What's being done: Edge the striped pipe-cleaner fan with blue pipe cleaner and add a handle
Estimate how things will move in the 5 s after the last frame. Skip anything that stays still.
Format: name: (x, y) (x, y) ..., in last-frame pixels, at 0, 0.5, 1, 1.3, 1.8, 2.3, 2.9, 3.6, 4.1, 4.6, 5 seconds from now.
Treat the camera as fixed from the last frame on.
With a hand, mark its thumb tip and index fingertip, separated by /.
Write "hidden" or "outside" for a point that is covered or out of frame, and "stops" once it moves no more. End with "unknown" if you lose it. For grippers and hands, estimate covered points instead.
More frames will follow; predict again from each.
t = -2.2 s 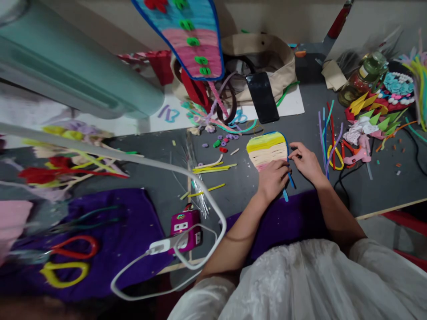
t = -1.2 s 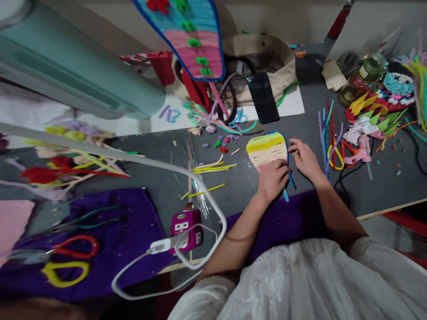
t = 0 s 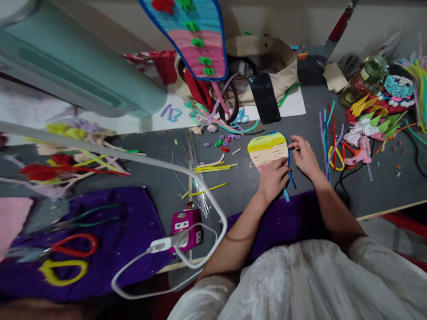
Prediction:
black smartphone: (265, 99) (265, 99) (265, 99) (265, 99) (265, 99) (265, 99) (265, 99) (267, 103) (278, 95) (274, 93) (272, 92)
right hand: (296, 152)/(289, 138) (296, 152)/(289, 138) (295, 152)/(288, 137) (294, 152)/(288, 137) (295, 152)/(288, 137) (295, 152)/(288, 137) (286, 120)/(286, 116) (273, 98)/(275, 98) (288, 84)/(271, 88) (282, 78)/(267, 84) (280, 77)/(266, 84)

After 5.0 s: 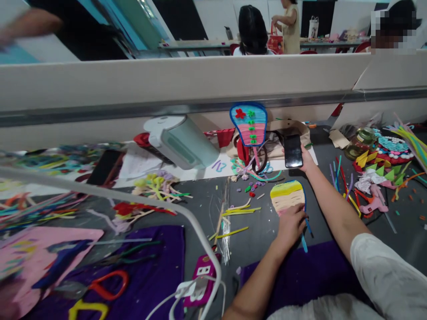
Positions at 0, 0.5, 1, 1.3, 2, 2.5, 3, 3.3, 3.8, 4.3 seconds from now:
right hand: (298, 140)/(288, 145) (299, 142)/(288, 145) (307, 141)/(298, 148) (313, 142)/(305, 148) (315, 186)/(313, 185) (311, 191)/(309, 189) stops

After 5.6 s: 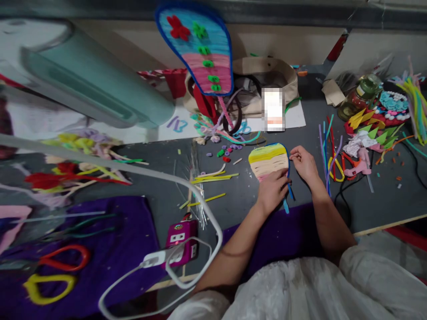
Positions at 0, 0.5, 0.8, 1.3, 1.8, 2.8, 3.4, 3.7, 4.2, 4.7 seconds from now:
left hand: (286, 184)/(291, 182) (286, 184)/(292, 182) (286, 184)/(291, 182) (286, 184)/(292, 182) (286, 185)/(291, 182) (287, 184)/(292, 182) (289, 183)/(293, 180) (288, 191)/(292, 182) (282, 205)/(271, 191) (279, 191)/(275, 190)
right hand: (295, 158)/(290, 155) (294, 159)/(289, 155) (295, 158)/(290, 154) (294, 158)/(288, 154) (294, 159)/(289, 155) (295, 163)/(290, 160) (294, 176)/(291, 177) (290, 179)/(290, 177) (290, 183)/(292, 175) (294, 180)/(297, 172)

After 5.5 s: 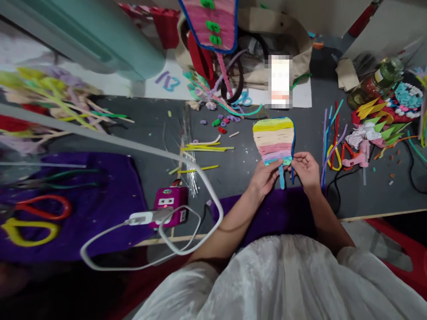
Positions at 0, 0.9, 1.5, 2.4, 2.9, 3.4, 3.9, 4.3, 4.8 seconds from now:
right hand: (291, 161)/(295, 157) (292, 163)/(295, 158) (292, 162)/(295, 154) (294, 166)/(290, 152) (293, 168)/(291, 151) (294, 168)/(292, 149) (292, 168)/(290, 150) (294, 165)/(292, 150) (298, 161)/(287, 156)

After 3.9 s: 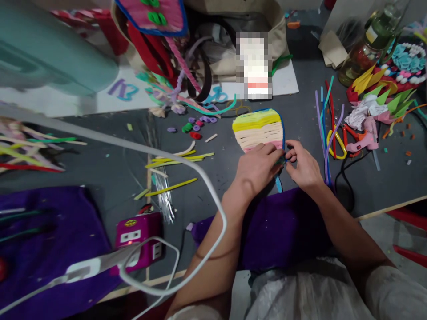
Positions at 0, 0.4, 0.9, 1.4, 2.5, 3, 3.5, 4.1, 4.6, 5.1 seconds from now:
right hand: (290, 165)/(283, 144) (291, 160)/(286, 143) (295, 154)/(282, 152) (294, 155)/(282, 152) (295, 156)/(282, 149) (294, 156)/(283, 150) (294, 156)/(283, 152) (294, 157)/(281, 151) (332, 141)/(326, 137) (360, 137)/(377, 136)

